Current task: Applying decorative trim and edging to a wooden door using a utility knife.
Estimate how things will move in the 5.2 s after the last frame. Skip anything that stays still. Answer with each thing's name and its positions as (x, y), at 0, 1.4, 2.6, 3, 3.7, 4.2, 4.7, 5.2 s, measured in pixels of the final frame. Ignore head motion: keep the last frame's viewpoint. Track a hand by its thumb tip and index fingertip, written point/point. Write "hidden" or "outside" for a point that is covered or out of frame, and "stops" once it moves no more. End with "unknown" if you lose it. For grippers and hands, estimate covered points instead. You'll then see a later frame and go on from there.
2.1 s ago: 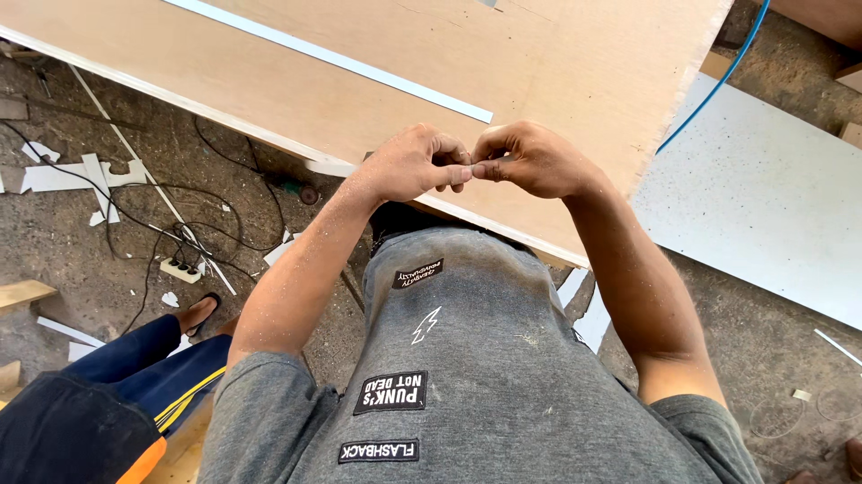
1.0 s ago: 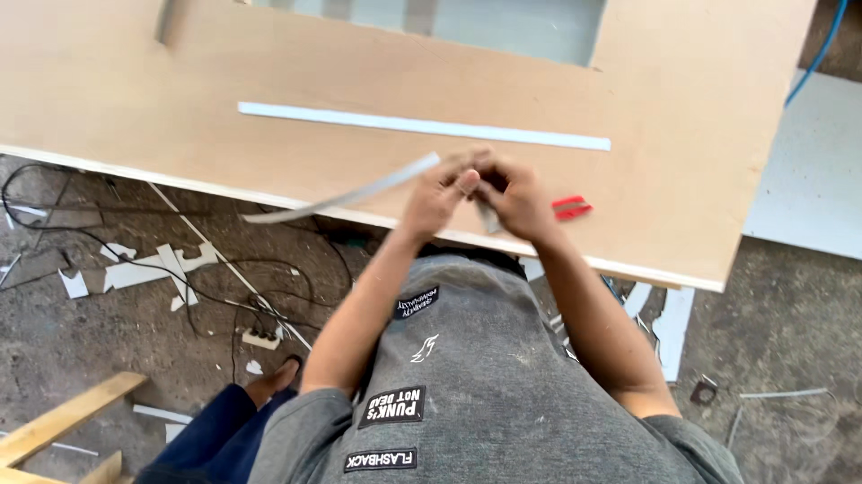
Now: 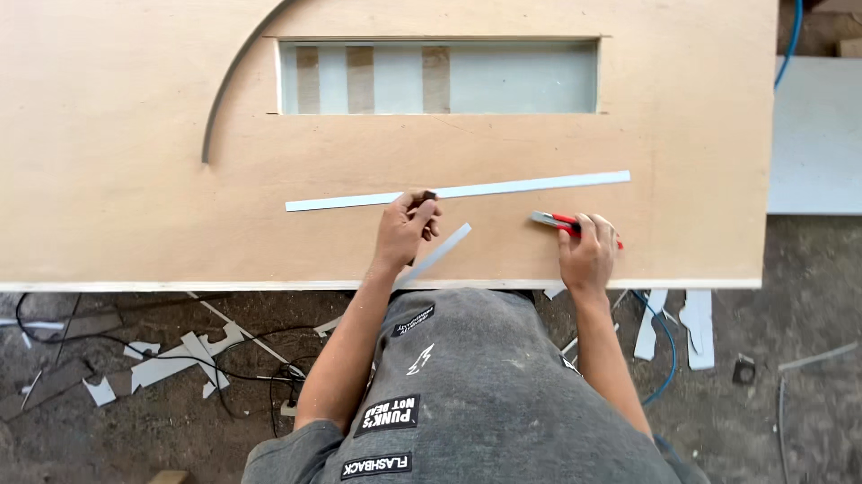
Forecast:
long bowed white edging strip: (420, 266) (293, 174) (293, 187) stops
short edging strip, white with dark back: hidden (356, 174) (590, 83) (591, 82) (598, 75) (599, 83) (599, 83) (567, 114)
left hand: (433, 206)/(439, 204) (402, 143)/(379, 158) (592, 70)/(597, 46) (595, 76)/(598, 52) (599, 72)/(597, 48) (592, 103)/(601, 47) (593, 102)/(598, 51) (525, 80)/(528, 57)
right hand: (559, 233)/(577, 221) (477, 216)/(474, 206) (591, 92)/(597, 90) (595, 95)/(598, 95) (598, 87)/(607, 88) (597, 90)/(608, 89) (595, 93)/(609, 93) (589, 122)/(590, 127)

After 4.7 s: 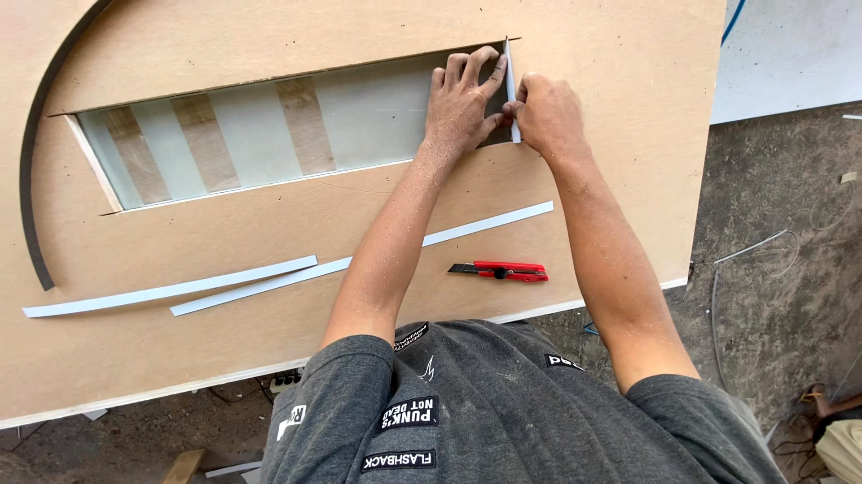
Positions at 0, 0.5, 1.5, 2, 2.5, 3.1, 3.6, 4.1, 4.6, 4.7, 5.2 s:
red utility knife: (500, 272) (500, 272) (610, 188) (615, 81) (555, 40) (555, 52) (529, 46) (533, 38) (530, 31) (529, 23) (590, 13)
short edging strip, white with dark back: (512, 90) (475, 149) (406, 262) stops
left hand: (506, 120)/(504, 59) (411, 136)/(409, 105) (459, 246)/(456, 242) (449, 161)/(449, 160) (444, 149)/(444, 149) (449, 148)/(447, 149) (448, 146)/(446, 145) (448, 145)/(444, 145) (450, 152)/(445, 154) (450, 153)/(445, 155) (444, 148)/(441, 157)
right hand: (508, 106)/(524, 106) (496, 175)/(500, 175) (748, 156)/(692, 158) (677, 34)/(664, 28) (578, 23)/(568, 25) (559, 42)/(548, 65) (517, 34)/(517, 61) (523, 28)/(525, 47) (517, 25)/(518, 39) (516, 22)/(518, 37) (575, 15)/(567, 30)

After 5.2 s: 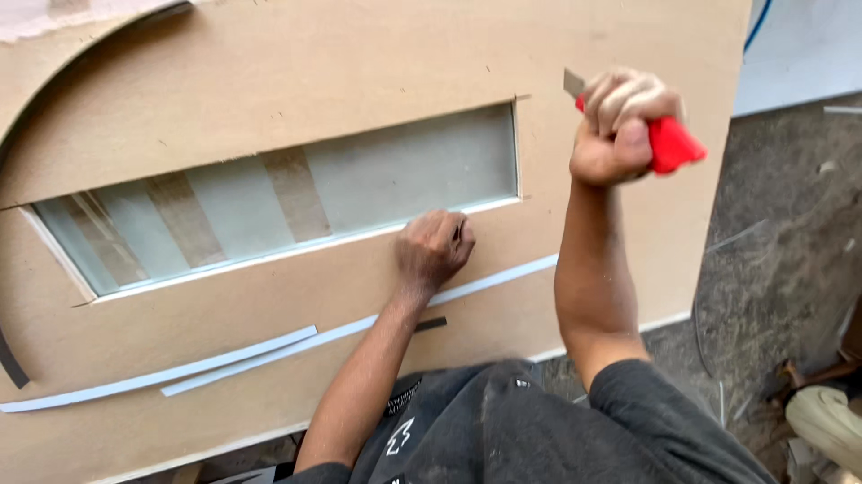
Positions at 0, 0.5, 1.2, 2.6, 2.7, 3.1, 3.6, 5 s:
red utility knife: (638, 124) (562, 123) (579, 121) (614, 131) (578, 121) (555, 132) (547, 127) (543, 119)
right hand: (618, 118)/(603, 122) (544, 111)/(543, 129) (566, 112)/(566, 128) (602, 105)/(606, 117) (579, 127)/(579, 139) (540, 126)/(543, 137) (530, 124)/(535, 133) (540, 102)/(540, 117)

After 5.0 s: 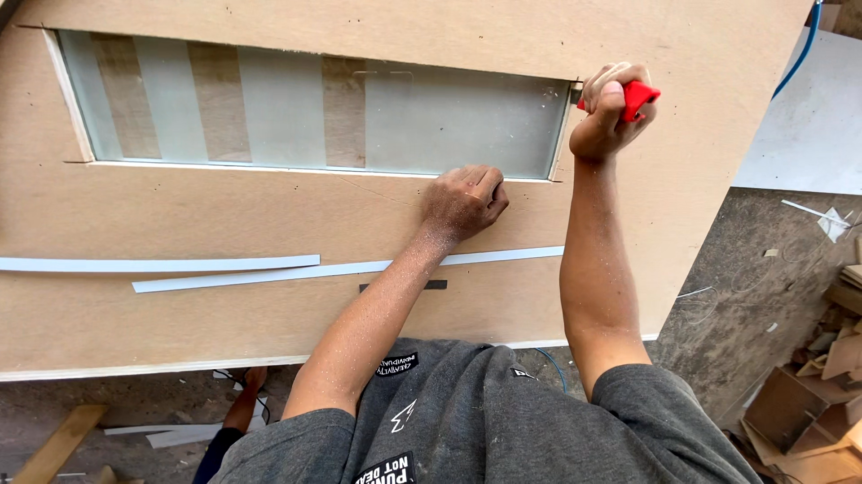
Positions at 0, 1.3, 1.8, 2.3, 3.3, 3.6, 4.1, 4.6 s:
red utility knife: (620, 97) (574, 253) (574, 266) (585, 278) (536, 290) (529, 281) stops
left hand: (490, 183)/(488, 189) (439, 290)/(440, 273) (385, 344)/(372, 330) (420, 372)/(421, 375) (352, 380)/(352, 369) outside outside outside
right hand: (612, 86)/(607, 101) (558, 257)/(573, 244) (562, 270)/(575, 255) (563, 279)/(574, 256) (480, 271)/(496, 249) (446, 301)/(464, 287) (453, 318)/(473, 312) (515, 296)/(534, 273)

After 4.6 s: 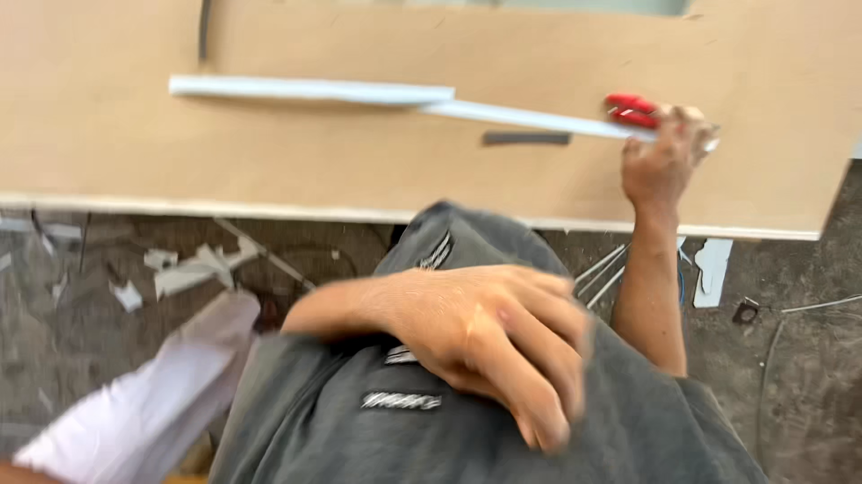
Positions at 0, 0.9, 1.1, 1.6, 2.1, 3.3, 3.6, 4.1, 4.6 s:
red utility knife: (652, 116) outside outside outside outside outside (702, 81) (695, 113) (691, 117)
left hand: (513, 426)/(553, 436) (569, 33)/(540, 12) (565, 26)/(538, 10) (560, 29)/(541, 13) (557, 26)/(540, 9) (560, 24)/(544, 7) (575, 71)/(565, 23) (577, 161)/(570, 112) (577, 169)/(566, 113)
right hand: (636, 147)/(658, 113) outside outside outside outside outside (677, 87)/(699, 62) (668, 121)/(688, 95) (665, 124)/(688, 98)

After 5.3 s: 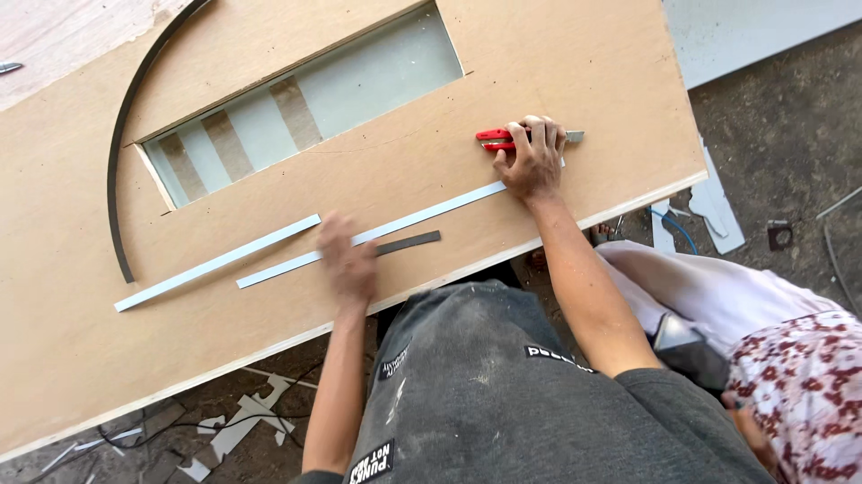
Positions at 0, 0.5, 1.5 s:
left hand: (373, 236)/(350, 214) (302, 279)/(263, 267) (302, 276)/(257, 266)
right hand: (500, 152)/(508, 127) (504, 168)/(525, 136) (490, 181)/(507, 144)

